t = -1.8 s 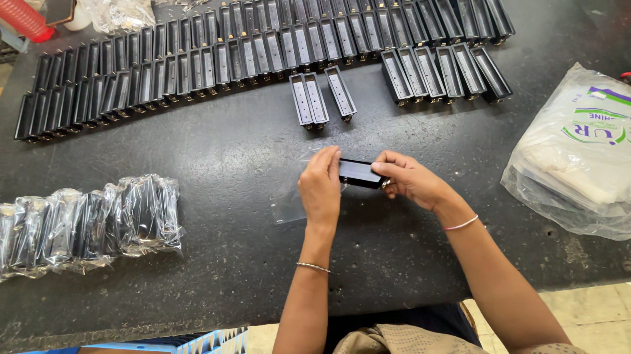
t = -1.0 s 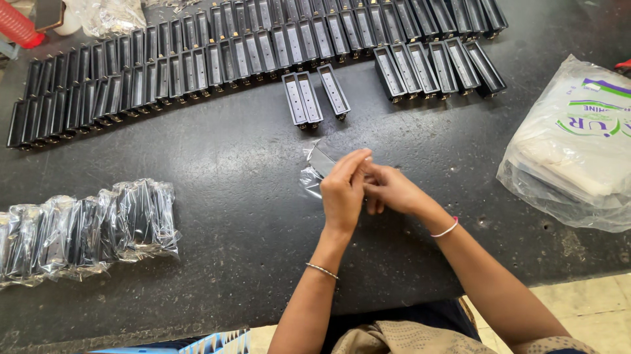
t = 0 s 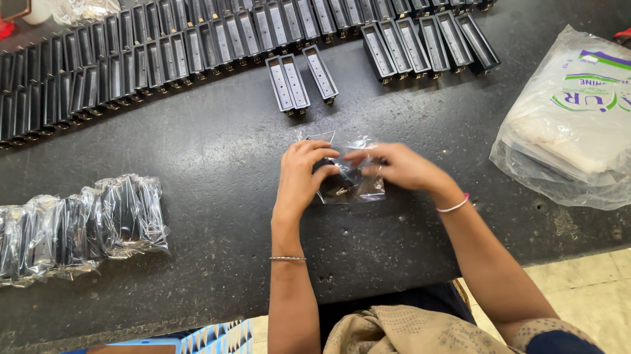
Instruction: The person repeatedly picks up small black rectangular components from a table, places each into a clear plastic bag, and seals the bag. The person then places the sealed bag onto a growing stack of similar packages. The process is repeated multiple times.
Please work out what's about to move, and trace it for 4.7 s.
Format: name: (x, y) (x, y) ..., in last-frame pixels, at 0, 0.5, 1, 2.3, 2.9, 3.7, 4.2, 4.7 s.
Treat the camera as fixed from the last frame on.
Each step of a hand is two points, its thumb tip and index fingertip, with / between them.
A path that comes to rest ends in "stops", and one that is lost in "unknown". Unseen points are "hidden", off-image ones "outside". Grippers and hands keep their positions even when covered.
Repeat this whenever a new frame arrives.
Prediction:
black rectangular component: (340, 177) (351, 186) (359, 185) (340, 169) (346, 164) (337, 175) (339, 171) (347, 170)
small clear plastic bag: (347, 171) (353, 183) (365, 190) (336, 173) (344, 166) (338, 170) (340, 167) (346, 163)
left hand: (334, 166)/(333, 154) (355, 169)/(348, 163) (345, 161)/(321, 155) (307, 137)/(296, 127) (339, 153)/(344, 146) (344, 152)/(335, 130) (346, 151)/(328, 146) (354, 154)/(336, 142)
right hand: (363, 174)/(348, 158) (392, 129)/(385, 125) (374, 136)/(377, 157) (345, 163)/(343, 131) (354, 161)/(349, 122) (349, 178)/(341, 130) (361, 146)/(366, 139) (360, 146)/(351, 131)

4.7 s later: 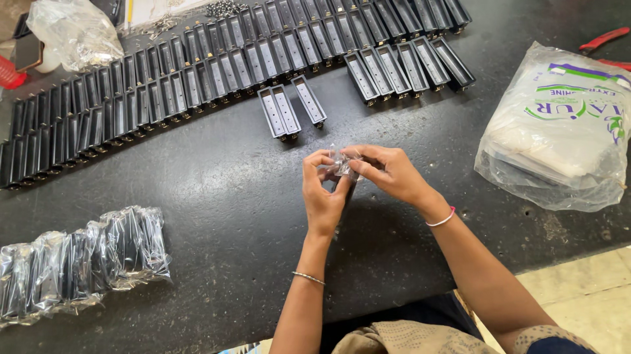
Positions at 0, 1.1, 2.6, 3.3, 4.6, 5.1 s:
black rectangular component: (344, 187) (359, 187) (361, 188) (359, 186) (350, 190) (357, 190)
small clear plastic bag: (343, 181) (361, 183) (361, 183) (360, 183) (351, 186) (358, 186)
left hand: (350, 172)/(332, 162) (364, 176)/(363, 163) (364, 176)/(354, 163) (362, 174)/(356, 162) (352, 172)/(339, 160) (362, 177)/(355, 164)
right hand: (354, 164)/(345, 151) (366, 162)/(355, 157) (365, 166)/(356, 157) (363, 162)/(355, 156) (366, 159)/(360, 155) (371, 170)/(368, 161)

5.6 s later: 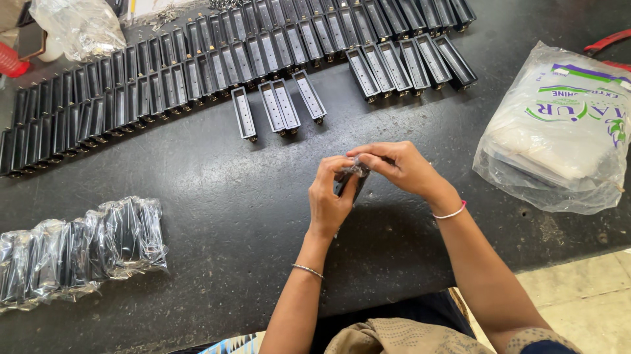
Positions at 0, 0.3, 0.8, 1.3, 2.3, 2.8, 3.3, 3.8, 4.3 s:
black rectangular component: (353, 184) (355, 183) (356, 183) (355, 184) (354, 170) (188, 188) (51, 245) hidden hidden
small clear plastic bag: (354, 180) (357, 179) (359, 179) (358, 182) (353, 168) (187, 184) (49, 243) hidden hidden
left hand: (357, 172)/(348, 162) (357, 173)/(353, 161) (357, 173)/(356, 159) (355, 172)/(354, 162) (367, 185)/(338, 154) (205, 194)/(174, 186) (83, 225)/(41, 215) (252, 161)/(226, 143) (266, 158)/(255, 146)
right hand: (361, 163)/(351, 153) (363, 159)/(353, 149) (364, 157)/(357, 153) (363, 159)/(352, 155) (360, 161)/(351, 145) (347, 166)/(338, 155) (337, 175)/(330, 170) (327, 197)/(321, 186) (473, 200)/(471, 189)

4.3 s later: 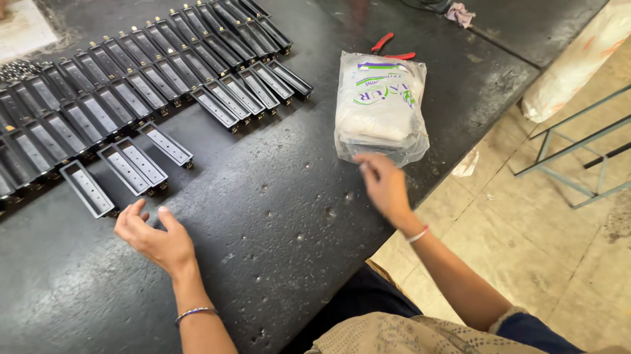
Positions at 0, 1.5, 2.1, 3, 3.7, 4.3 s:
small clear plastic bag: hidden hidden hidden (298, 172) (250, 228) (250, 230)
left hand: (162, 210)/(143, 201) (378, 158)/(383, 135) (389, 149)/(390, 135) (255, 194)/(257, 186) (195, 183)/(192, 180) (204, 189)/(206, 189)
right hand: (364, 166)/(359, 158) (392, 122)/(398, 123) (391, 149)/(392, 145) (271, 201)/(271, 198) (222, 175)/(223, 173) (227, 182)/(227, 182)

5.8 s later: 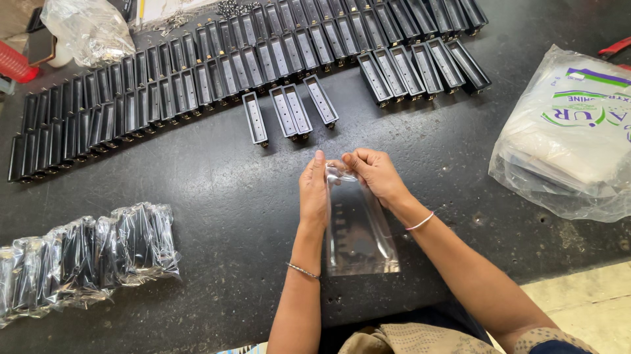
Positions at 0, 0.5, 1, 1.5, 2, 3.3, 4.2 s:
small clear plastic bag: (357, 221) (341, 223) (359, 233) (340, 229) (302, 172) (252, 190) (277, 186)
black rectangular component: (320, 100) (320, 100) (320, 100) (320, 100) (320, 100) (320, 100) (373, 151)
left hand: (318, 154)/(336, 162) (304, 155)/(300, 162) (319, 181)/(323, 191) (305, 166)/(312, 180) (230, 165)/(233, 168) (275, 171)/(270, 165) (301, 162)/(299, 160)
right hand: (346, 155)/(353, 173) (347, 168)/(344, 177) (368, 151)/(366, 173) (372, 176)/(358, 197) (328, 187)/(312, 176) (307, 187)/(304, 179) (394, 142)/(401, 148)

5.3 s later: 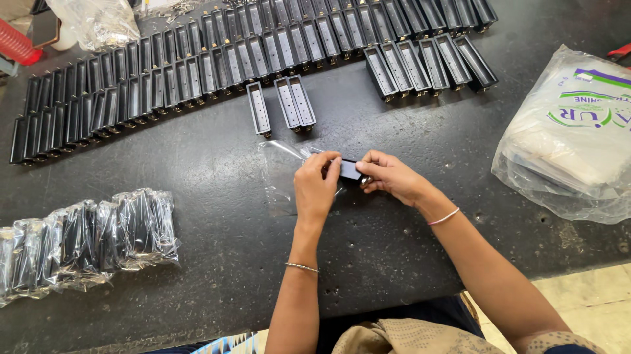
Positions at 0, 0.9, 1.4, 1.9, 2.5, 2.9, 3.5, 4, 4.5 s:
small clear plastic bag: (291, 177) (299, 138) (307, 157) (297, 148) (322, 132) (339, 137) (355, 149) (369, 169) (350, 177)
black rectangular component: (345, 170) (354, 159) (352, 179) (349, 158) (345, 161) (358, 151) (376, 155) (382, 164) (359, 170)
left hand: (338, 159)/(335, 154) (332, 160)/(332, 154) (343, 161)/(342, 153) (324, 160)/(326, 152) (325, 161)/(326, 154) (335, 163)/(314, 136) (341, 166)/(338, 157) (388, 212)/(388, 205) (390, 212)/(388, 205)
right hand: (360, 164)/(362, 170) (376, 158)/(358, 147) (363, 176)/(354, 137) (371, 157)/(363, 137) (364, 158)/(353, 153) (382, 151)/(369, 147) (403, 168)/(390, 159) (406, 181)/(400, 183) (381, 195)/(379, 185)

